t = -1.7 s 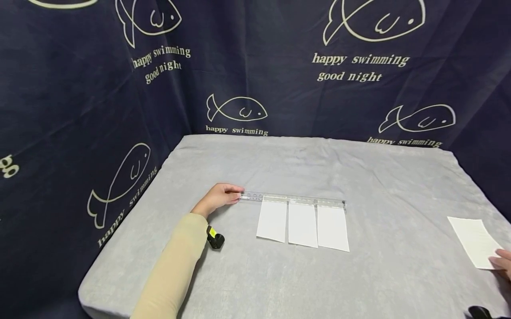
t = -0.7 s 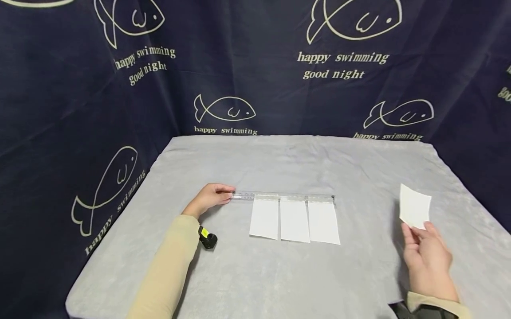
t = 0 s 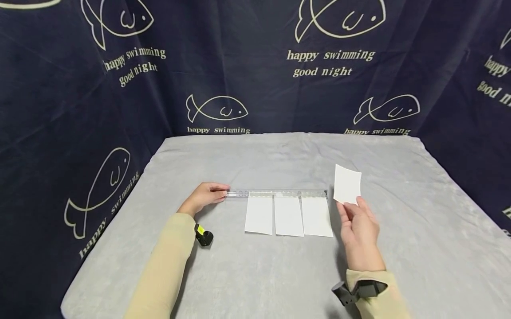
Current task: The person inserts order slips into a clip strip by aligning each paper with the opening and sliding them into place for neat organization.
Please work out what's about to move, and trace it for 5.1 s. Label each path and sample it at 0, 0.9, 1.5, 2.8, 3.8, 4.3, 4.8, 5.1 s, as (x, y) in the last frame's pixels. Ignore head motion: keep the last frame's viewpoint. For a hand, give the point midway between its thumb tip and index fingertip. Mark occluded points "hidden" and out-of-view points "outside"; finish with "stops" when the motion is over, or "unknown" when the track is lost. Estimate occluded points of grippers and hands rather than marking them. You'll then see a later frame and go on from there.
white paper order slip: (347, 185) (282, 188) (250, 202) (232, 210) (230, 210) (229, 211) (225, 209) (226, 206)
right hand: (358, 200) (290, 204) (259, 213) (240, 224) (239, 224) (238, 224) (239, 222) (240, 217)

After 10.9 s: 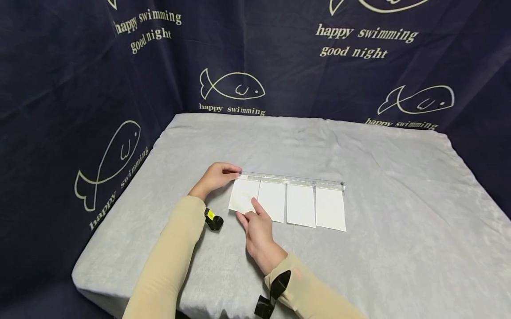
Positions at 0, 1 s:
right hand: (254, 207) (254, 223)

